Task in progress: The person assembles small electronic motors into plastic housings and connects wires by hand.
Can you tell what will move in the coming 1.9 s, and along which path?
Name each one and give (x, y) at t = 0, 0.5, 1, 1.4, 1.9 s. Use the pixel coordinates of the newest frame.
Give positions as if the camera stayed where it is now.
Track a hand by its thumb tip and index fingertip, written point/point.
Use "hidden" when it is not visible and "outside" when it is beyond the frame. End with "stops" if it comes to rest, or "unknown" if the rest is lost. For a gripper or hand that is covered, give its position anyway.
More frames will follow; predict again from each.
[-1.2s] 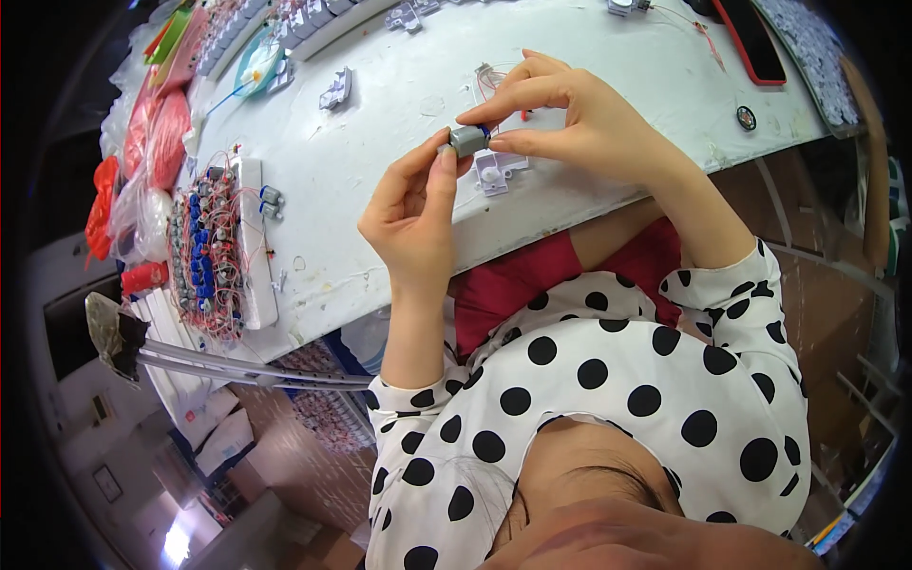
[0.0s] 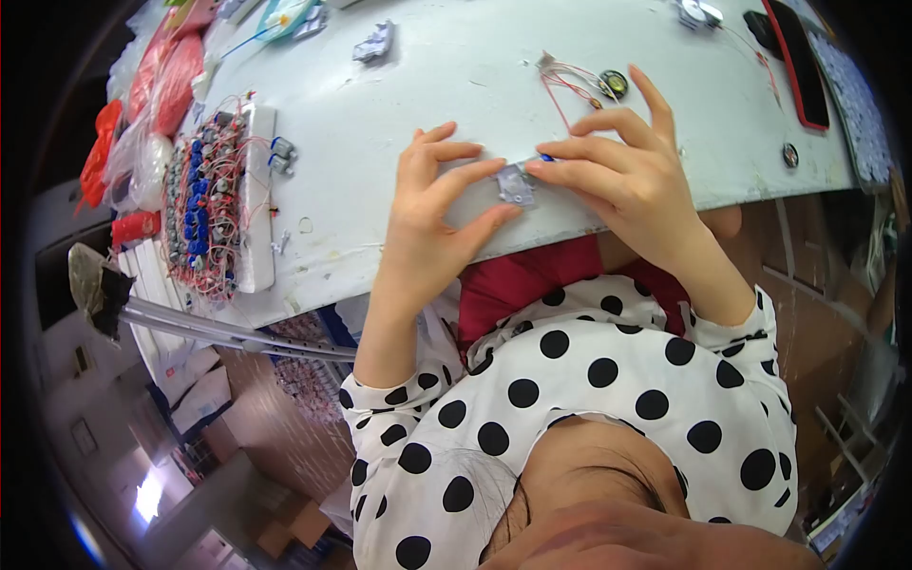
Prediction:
pale lavender plastic housing cover: (373, 43) (373, 43) (373, 43) (373, 43) (475, 123)
left hand: (505, 211)/(501, 166) (509, 214)/(508, 169) (508, 213)/(505, 170) (431, 111)/(427, 75) (432, 112)/(443, 88)
right hand: (563, 180)/(537, 166) (575, 180)/(553, 161) (559, 179)/(543, 163) (563, 181)/(551, 163) (550, 140)/(524, 96)

